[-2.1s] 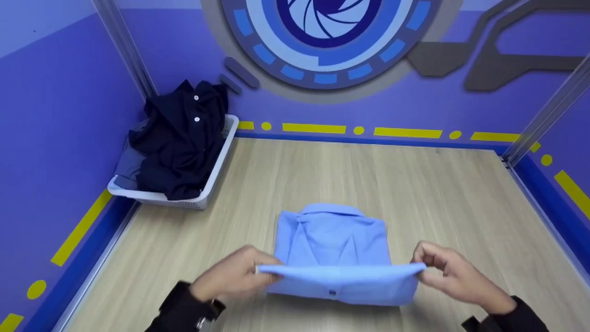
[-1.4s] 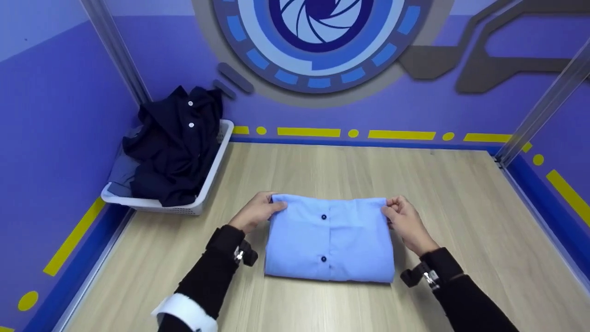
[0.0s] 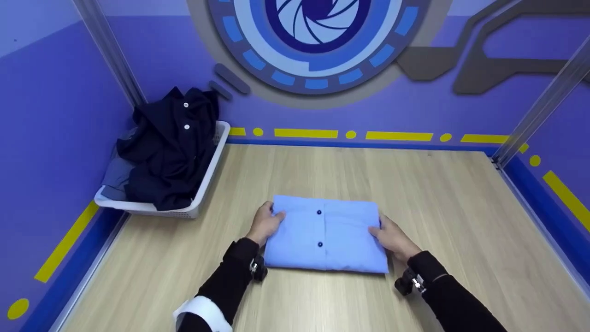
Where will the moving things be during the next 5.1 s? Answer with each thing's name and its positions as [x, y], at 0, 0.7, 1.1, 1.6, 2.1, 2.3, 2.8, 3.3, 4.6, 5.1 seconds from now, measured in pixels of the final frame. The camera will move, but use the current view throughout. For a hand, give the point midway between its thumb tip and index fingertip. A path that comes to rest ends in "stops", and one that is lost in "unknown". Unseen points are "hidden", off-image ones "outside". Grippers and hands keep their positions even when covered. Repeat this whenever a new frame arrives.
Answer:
light blue button-up shirt: [325, 234] [326, 235] [325, 238] [324, 239] [326, 239] [327, 241] [326, 248] [335, 261] stops
left hand: [283, 211] [298, 233] [301, 240] [297, 238] [294, 233] [294, 242] [291, 272] [312, 296] [304, 231] [294, 256]
right hand: [375, 223] [364, 240] [353, 256] [358, 257] [365, 261] [368, 255] [371, 239] [365, 233] [363, 300] [378, 273]

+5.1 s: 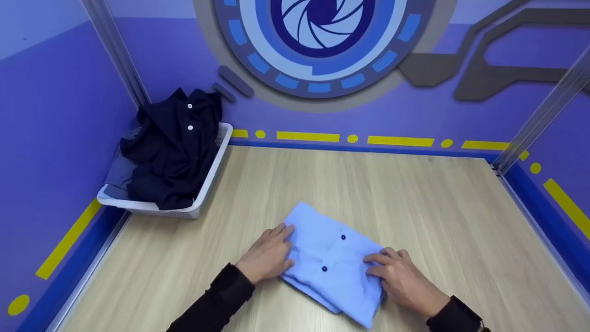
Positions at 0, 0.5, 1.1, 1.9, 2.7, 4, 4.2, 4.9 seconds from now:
light blue button-up shirt: [333, 261] [335, 266] [336, 266] [336, 265] [336, 271] [334, 199] [335, 202] [330, 232]
left hand: [293, 258] [307, 288] [302, 249] [299, 240] [300, 247] [299, 188] [298, 195] [290, 246]
right hand: [377, 277] [373, 264] [372, 255] [372, 244] [374, 249] [381, 195] [380, 203] [385, 256]

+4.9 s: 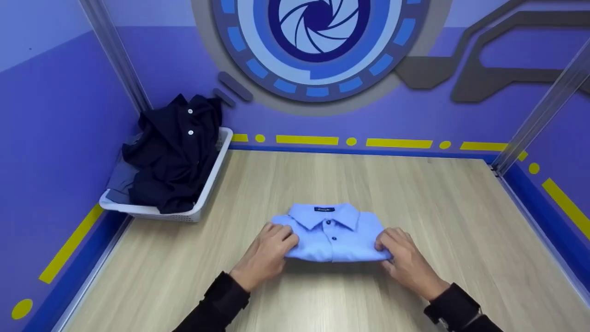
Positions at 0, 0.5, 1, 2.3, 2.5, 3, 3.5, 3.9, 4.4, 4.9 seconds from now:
light blue button-up shirt: [329, 234] [327, 252] [328, 258] [329, 257] [329, 257] [333, 258] [352, 259] [369, 261] [387, 252] [403, 240]
left hand: [290, 248] [289, 276] [291, 291] [283, 268] [283, 268] [289, 269] [308, 270] [323, 270] [320, 269] [319, 273]
right hand: [384, 258] [384, 285] [385, 301] [346, 285] [341, 289] [343, 288] [359, 292] [371, 289] [389, 279] [404, 266]

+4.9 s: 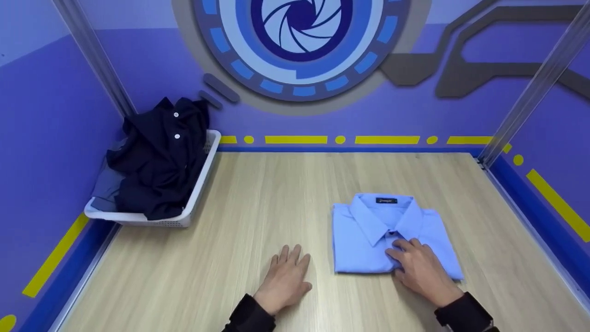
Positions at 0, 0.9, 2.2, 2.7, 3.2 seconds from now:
light blue button-up shirt: [393, 236] [416, 219] [439, 196] [444, 188] hidden
right hand: [395, 261] [417, 244] [441, 210] [445, 205] unknown

